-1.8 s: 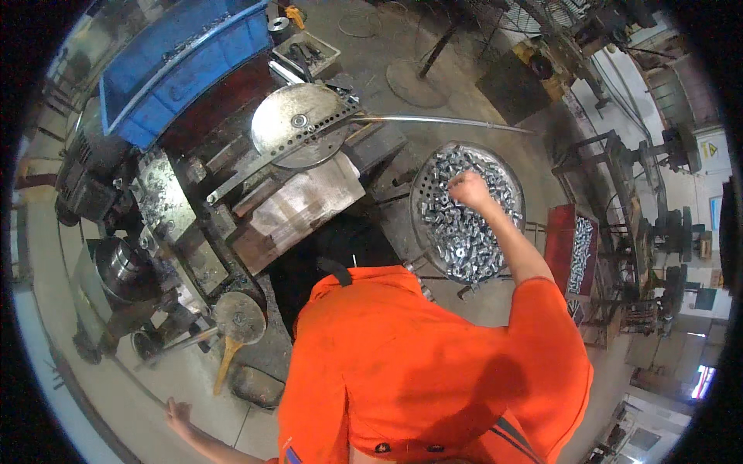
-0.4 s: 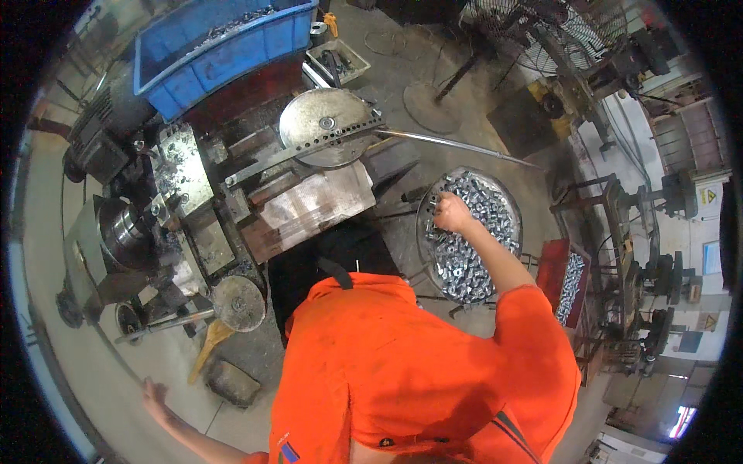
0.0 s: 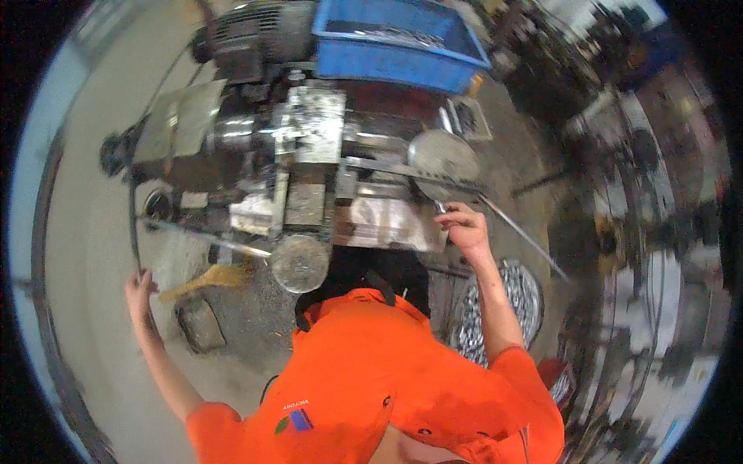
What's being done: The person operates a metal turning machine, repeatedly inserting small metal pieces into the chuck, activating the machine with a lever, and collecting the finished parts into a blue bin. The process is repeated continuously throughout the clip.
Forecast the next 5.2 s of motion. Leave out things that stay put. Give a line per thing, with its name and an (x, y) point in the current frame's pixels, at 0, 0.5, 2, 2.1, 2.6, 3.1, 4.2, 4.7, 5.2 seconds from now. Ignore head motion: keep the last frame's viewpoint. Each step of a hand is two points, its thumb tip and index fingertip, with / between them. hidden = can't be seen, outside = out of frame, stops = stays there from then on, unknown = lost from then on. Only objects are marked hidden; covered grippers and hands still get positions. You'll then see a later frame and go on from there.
small metal piece: (440, 209) (271, 130) (260, 136) stops
long curved chuck lever: (132, 220) (136, 256) (120, 281) stops
steel feed lever with large disc: (519, 231) (519, 231) (519, 231) (526, 235) (511, 243) (469, 262) (528, 234) stops
left hand: (148, 274)/(147, 274) (165, 321)/(160, 327) (217, 259)/(210, 253) (210, 259)/(205, 252) (162, 234)/(166, 236) (171, 217)/(178, 232) (181, 243)/(187, 248) (228, 247)/(223, 253) (214, 263)/(206, 259)
right hand: (451, 229)/(439, 218) (277, 144)/(280, 138) (494, 220)/(489, 210) (503, 228)/(499, 217) (522, 263)/(527, 256) (464, 302)/(463, 300) (501, 249)/(522, 228) (470, 268)/(472, 257) (427, 179)/(422, 160)

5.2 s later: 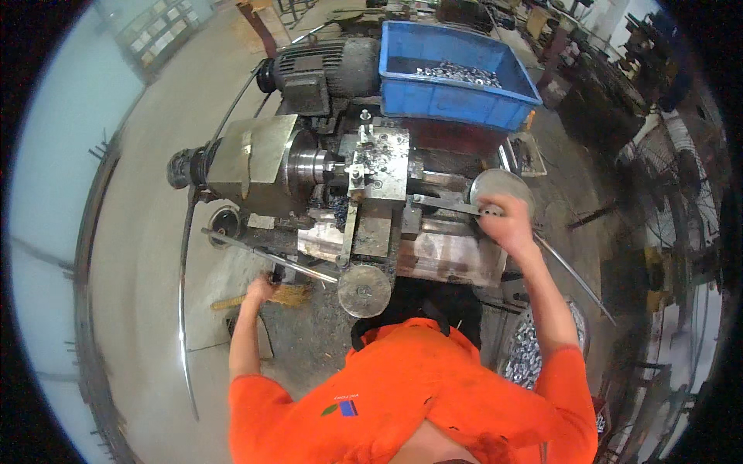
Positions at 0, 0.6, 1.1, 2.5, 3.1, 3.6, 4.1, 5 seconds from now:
small metal piece: hidden hidden hidden (536, 317) (534, 278) (343, 162) (342, 163) (335, 167)
long curved chuck lever: (182, 284) (192, 266) (199, 240) (208, 227) (208, 227) (205, 266) (206, 260) (182, 283)
left hand: (277, 279)/(270, 274) (205, 304)/(195, 312) (212, 285)/(209, 286) (200, 271)/(202, 268) (209, 276)/(212, 275) (224, 312)/(212, 311) (218, 313)/(211, 316) (282, 275)/(275, 272)
right hand: (487, 219)/(483, 201) (334, 184)/(335, 173) (394, 134)/(398, 127) (534, 323)/(536, 320) (534, 297)/(531, 284) (356, 184)/(349, 172) (340, 179)/(342, 175) (522, 233)/(519, 219)

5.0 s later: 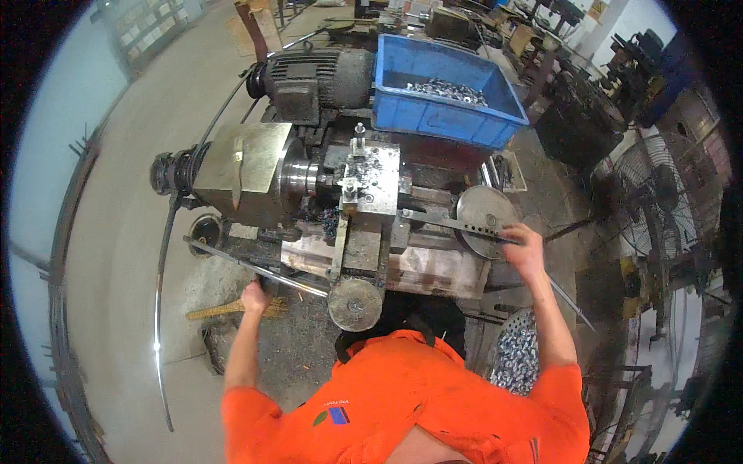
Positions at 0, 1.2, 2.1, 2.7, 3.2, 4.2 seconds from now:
long curved chuck lever: (159, 296) (159, 296) (159, 296) (159, 296) (159, 296) (185, 264)
steel feed lever with large disc: (562, 293) (502, 309) (555, 283) stops
left hand: (262, 287)/(255, 283) (223, 243)/(224, 254) (218, 255)/(228, 261) (272, 284)/(265, 282) (241, 282)/(236, 276) (196, 292)/(198, 289)
right hand: (507, 247)/(505, 234) (495, 353)/(494, 351) (543, 292)/(560, 274) (498, 314)/(500, 302) (439, 221)/(432, 200) (377, 155)/(381, 146)

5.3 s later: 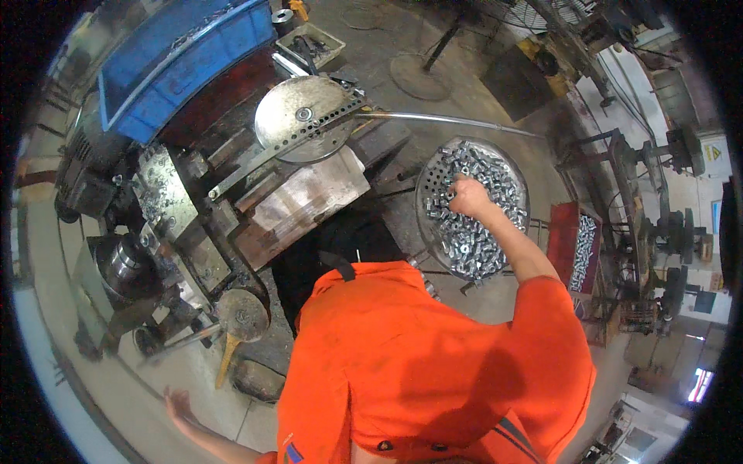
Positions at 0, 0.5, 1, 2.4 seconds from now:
small metal piece: hidden (439, 177) (437, 175) (134, 240)
long curved chuck lever: (122, 363) (122, 363) (122, 363) (150, 410)
left hand: (166, 395)/(165, 385) (165, 394)/(165, 386) (169, 395)/(171, 387) (200, 405)/(191, 407)
right hand: (455, 200)/(454, 191) (445, 192)/(443, 185) (440, 180)/(442, 177) (141, 246)/(143, 235)

